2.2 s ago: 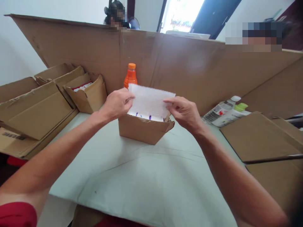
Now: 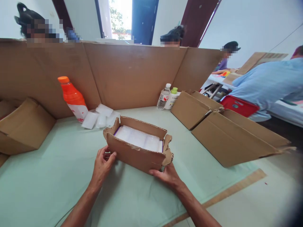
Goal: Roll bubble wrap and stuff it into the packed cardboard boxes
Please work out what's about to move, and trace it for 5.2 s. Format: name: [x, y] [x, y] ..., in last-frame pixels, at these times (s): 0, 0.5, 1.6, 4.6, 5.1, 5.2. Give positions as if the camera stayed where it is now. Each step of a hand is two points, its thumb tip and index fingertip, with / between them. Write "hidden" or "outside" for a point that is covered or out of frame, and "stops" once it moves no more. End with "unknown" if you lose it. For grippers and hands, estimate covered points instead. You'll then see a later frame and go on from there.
small cardboard box with white and purple packs: [137, 148] [180, 118] [176, 112] stops
flat bubble wrap sheet: [139, 139] [186, 111] hidden hidden hidden hidden
cardboard box with white and blue snack bags: [25, 128] [25, 128] [25, 128] [99, 153] [92, 150] [94, 146]
long bubble wrap strip: [90, 120] [90, 120] [90, 120] [138, 139] [141, 142] [141, 142]
left hand: [115, 151]/[112, 146] [146, 162]/[146, 150] [84, 159]/[90, 151] [80, 174]/[72, 164] [79, 173]/[71, 163] [81, 167]/[74, 160]
right hand: [150, 169]/[163, 142] [179, 130]/[201, 122] [120, 183]/[110, 172] [147, 138]/[146, 139] [121, 163]/[120, 148] [117, 158]/[117, 145]

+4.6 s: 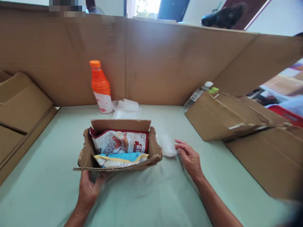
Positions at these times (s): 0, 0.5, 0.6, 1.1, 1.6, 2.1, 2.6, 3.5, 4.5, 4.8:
cardboard box with white and blue snack bags: [120, 150] [123, 152] [124, 147] [120, 120] [118, 122] stops
long bubble wrap strip: [168, 145] [171, 149] [171, 149] [171, 149] [169, 146] [145, 188] [129, 198] [134, 220] [119, 190] [123, 182]
left hand: [103, 171]/[95, 157] [104, 170]/[96, 158] [106, 165]/[98, 154] [107, 136]/[98, 127] [114, 195]/[109, 177] [125, 200]/[118, 177] [107, 211]/[101, 188] [113, 152]/[120, 139] [114, 212]/[112, 186] [117, 202]/[117, 180]
right hand: [179, 146]/[176, 146] [151, 171]/[149, 153] [146, 164]/[144, 147] [138, 132]/[137, 124] [180, 151]/[179, 146] [167, 185]/[163, 173] [182, 186]/[176, 178] unknown

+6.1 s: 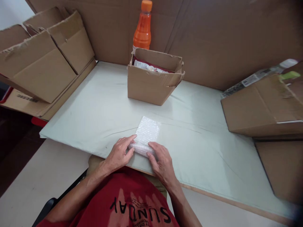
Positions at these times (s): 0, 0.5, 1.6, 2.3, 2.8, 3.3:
cardboard box with white and blue snack bags: [154, 79] [154, 79] [154, 79] [159, 79] [148, 110] [145, 109]
long bubble wrap strip: [146, 137] [146, 140] [143, 143] [182, 132] [159, 94] [132, 108]
left hand: [132, 147]/[137, 136] [134, 148]/[139, 136] [143, 149]/[137, 130] [146, 78]/[157, 60] [124, 126]/[136, 107] [124, 126]/[133, 111]
right hand: [149, 153]/[147, 146] [151, 153]/[149, 145] [146, 151]/[146, 141] [183, 136]/[182, 135] [166, 96]/[166, 100] [141, 109]/[140, 113]

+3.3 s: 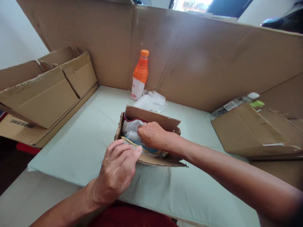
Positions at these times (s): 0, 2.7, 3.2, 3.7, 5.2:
cardboard box with white and blue snack bags: [149, 139] [280, 186] stops
cardboard box with red snack bags: [40, 98] [40, 98] [36, 91] [86, 119] [145, 138]
left hand: [130, 159]/[143, 149] [169, 193]/[176, 184] [49, 92]/[43, 74] [70, 119]/[75, 101] [114, 131]/[113, 126]
right hand: [143, 135]/[142, 139] [220, 207]/[219, 198] [141, 183]/[136, 178] unknown

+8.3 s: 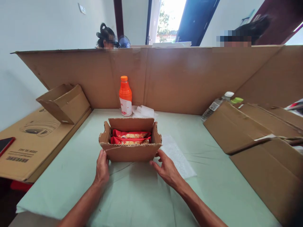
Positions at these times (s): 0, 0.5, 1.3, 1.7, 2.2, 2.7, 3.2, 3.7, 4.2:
cardboard box with red snack bags: [131, 141] [137, 127] stops
bubble wrap strip: [178, 158] [178, 158] [163, 173] [150, 194] [152, 193] [149, 195] [152, 200] [149, 201] [146, 207]
left hand: [108, 149]/[110, 148] [114, 146]/[112, 143] [150, 178]/[151, 162] [142, 215]/[145, 207] [140, 202]/[141, 182] [138, 223]/[144, 197] [138, 197]/[141, 181] [139, 204]/[135, 178] [137, 212]/[139, 179]
right hand: [152, 160]/[152, 148] [174, 144]/[175, 141] [179, 186]/[178, 186] [165, 218]/[161, 212] [169, 220]/[168, 203] [156, 211]/[149, 204] [156, 198]/[158, 184] [155, 203]/[156, 201] [146, 214]/[145, 194]

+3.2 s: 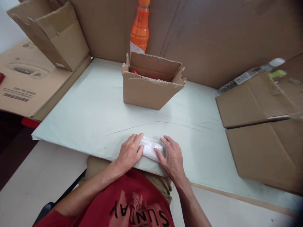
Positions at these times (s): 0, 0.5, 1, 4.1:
left hand: [141, 145]/[146, 135] [142, 149]/[140, 132] [141, 153]/[146, 133] [135, 90]/[146, 77]
right hand: [157, 147]/[159, 139] [156, 150]/[157, 149] [148, 155]/[149, 144] unknown

